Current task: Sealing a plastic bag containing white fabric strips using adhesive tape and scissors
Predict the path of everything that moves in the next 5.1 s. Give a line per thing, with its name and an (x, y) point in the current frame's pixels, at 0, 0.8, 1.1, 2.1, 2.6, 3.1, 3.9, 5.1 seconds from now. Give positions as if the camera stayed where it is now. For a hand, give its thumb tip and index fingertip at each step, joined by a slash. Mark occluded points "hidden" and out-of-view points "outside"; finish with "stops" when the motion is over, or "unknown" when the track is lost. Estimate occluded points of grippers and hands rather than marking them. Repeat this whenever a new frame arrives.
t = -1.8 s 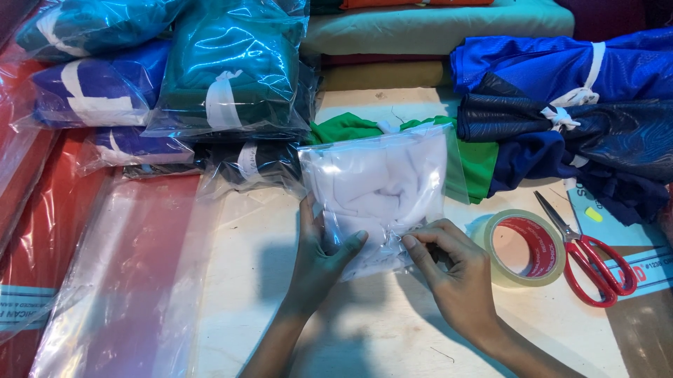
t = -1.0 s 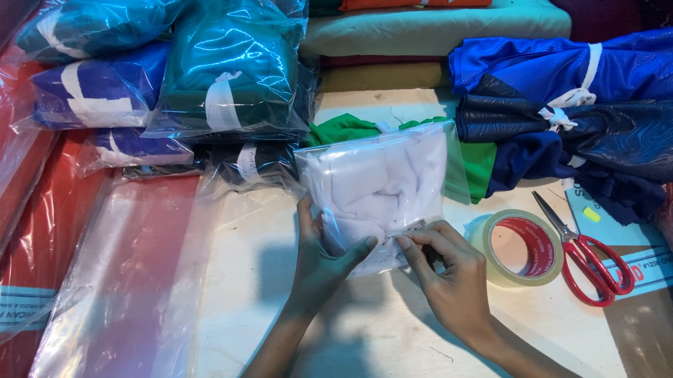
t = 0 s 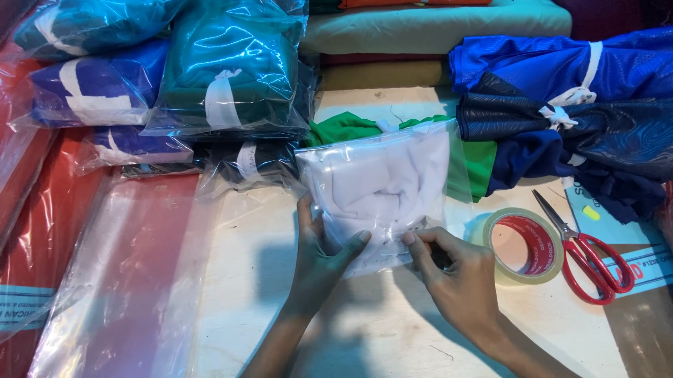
clear plastic bag of white fabric strips: (380, 194) (378, 194) (377, 194) (375, 195) (376, 194) (377, 192) (379, 194) (405, 202)
left hand: (367, 235)/(327, 186) (362, 232)/(325, 184) (362, 230)/(329, 184) (357, 232)/(327, 180) (360, 234)/(326, 179) (378, 243)/(332, 183) (375, 244)/(329, 179) (407, 245)/(342, 173)
right hand: (409, 240)/(408, 245) (409, 257)/(405, 237) (406, 248)/(399, 239) (400, 257)/(394, 243) (400, 253)/(391, 244) (411, 275)/(407, 265) (407, 226)/(472, 149) (418, 243)/(486, 178)

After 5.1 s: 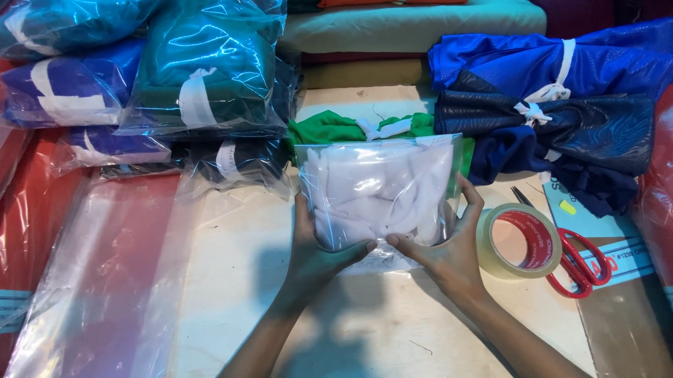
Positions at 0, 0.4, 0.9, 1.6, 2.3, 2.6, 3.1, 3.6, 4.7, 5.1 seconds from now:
clear plastic bag of white fabric strips: (380, 200) (376, 199) (375, 198) (366, 192) (391, 169) (364, 155) (379, 172) (378, 183) (359, 202) (365, 200)
left hand: (380, 241)/(318, 171) (380, 250)/(319, 166) (370, 253)/(316, 168) (340, 218)/(294, 168) (341, 227)/(270, 170) (366, 294)/(320, 184) (351, 254)/(356, 232) (295, 207)/(300, 193) (293, 199)/(308, 214) (252, 187)/(288, 194)
right hand: (392, 239)/(460, 174) (386, 246)/(458, 172) (374, 253)/(450, 170) (478, 196)/(440, 181) (449, 239)/(424, 227) (419, 281)/(375, 221) (445, 226)/(419, 174) (404, 240)/(434, 169) (398, 251)/(441, 163) (405, 248)/(448, 161)

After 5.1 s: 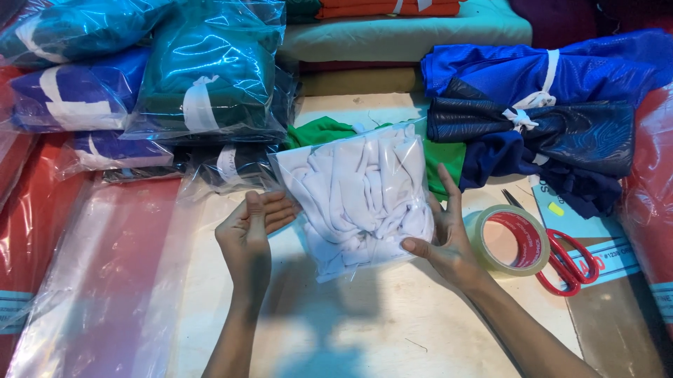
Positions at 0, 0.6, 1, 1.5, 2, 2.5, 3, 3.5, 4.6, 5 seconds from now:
clear plastic bag of white fabric strips: (360, 201) (354, 205) (356, 203) (347, 205) (348, 206) (364, 213) (380, 226) (379, 228) (375, 232) (374, 232)
left hand: (252, 188)/(286, 195) (303, 197)/(305, 202) (315, 203)/(308, 181) (296, 202)/(298, 190) (302, 201)/(304, 194) (307, 195)/(318, 216) (318, 211)/(324, 229) (313, 206)/(323, 236) (306, 206)/(323, 221) (303, 207)/(320, 221)
right hand: (398, 246)/(439, 164) (396, 252)/(438, 166) (387, 254)/(439, 169) (405, 220)/(411, 200) (413, 213)/(405, 205) (420, 203)/(420, 190) (447, 191)/(437, 181) (445, 183)/(436, 182) stops

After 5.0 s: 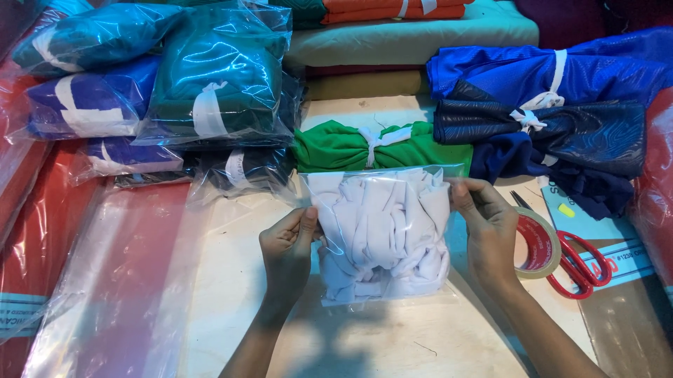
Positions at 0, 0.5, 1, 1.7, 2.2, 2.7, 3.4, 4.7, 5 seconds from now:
clear plastic bag of white fabric strips: (382, 234) (371, 232) (373, 218) (361, 211) (366, 206) (375, 214) (383, 218) (384, 231) (387, 237)
left hand: (311, 209)/(328, 223) (295, 204)/(316, 225) (303, 201)/(315, 193) (310, 204)/(302, 195) (303, 199)/(305, 197) (310, 203)/(314, 204) (315, 203)/(318, 208) (316, 206)/(324, 218) (316, 202)/(324, 208)
right hand: (454, 183)/(447, 179) (465, 183)/(440, 190) (438, 197)/(437, 198) (427, 211)/(423, 203) (428, 213)/(429, 208) (446, 199)/(437, 197) (453, 192)/(446, 191) (464, 188)/(451, 192) (465, 188)/(454, 187)

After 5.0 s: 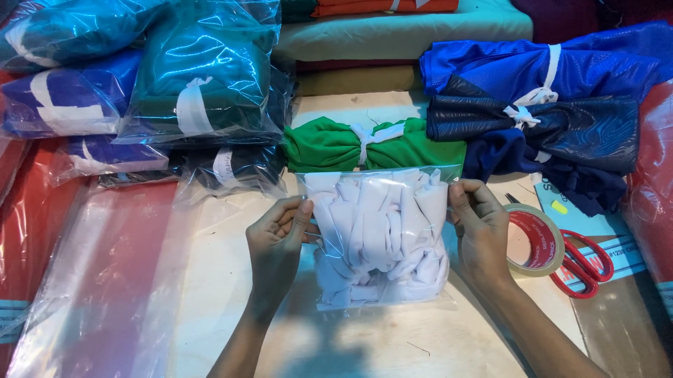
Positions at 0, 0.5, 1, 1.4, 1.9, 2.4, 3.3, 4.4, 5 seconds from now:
clear plastic bag of white fabric strips: (380, 237) (366, 236) (344, 217) (363, 198) (356, 192) (337, 181) (350, 170) (350, 180) (360, 186)
left hand: (307, 202)/(314, 208) (293, 198)/(304, 204) (261, 190)/(276, 193) (312, 207)/(309, 205) (301, 197)/(311, 210) (275, 189)/(291, 197) (298, 207)/(287, 185) (289, 208)/(281, 187) (296, 205)/(307, 191)
right hand: (458, 187)/(447, 186) (444, 190)/(428, 198) (398, 233)/(407, 226) (429, 200)/(424, 200) (432, 198)/(416, 201) (405, 223)/(400, 204) (427, 204)/(423, 206) (418, 213)/(411, 206) (426, 204)/(423, 204)

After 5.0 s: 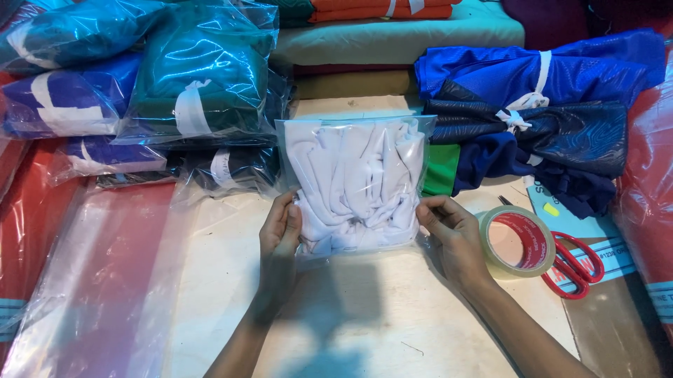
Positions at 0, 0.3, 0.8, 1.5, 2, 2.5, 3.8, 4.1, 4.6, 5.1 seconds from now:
clear plastic bag of white fabric strips: (355, 187) (361, 211) (356, 216) (365, 244) (369, 250) (371, 256) (369, 257) (361, 247) (333, 243) (365, 191)
left hand: (292, 205)/(303, 192) (302, 206)/(311, 217) (298, 211)/(300, 223) (304, 210)/(310, 230) (292, 206)/(302, 210) (284, 214)/(292, 224) (314, 218)/(314, 212) (281, 202)/(300, 195) (274, 182)/(321, 187) (330, 193)/(327, 179)
right hand: (420, 205)/(417, 205) (424, 199)/(414, 202) (418, 205)/(416, 201) (438, 193)/(429, 204) (445, 191)/(436, 188) (453, 196)/(447, 194) (481, 188)/(437, 186) (423, 210)/(393, 208) (407, 260)/(384, 207) (410, 217)/(416, 185)

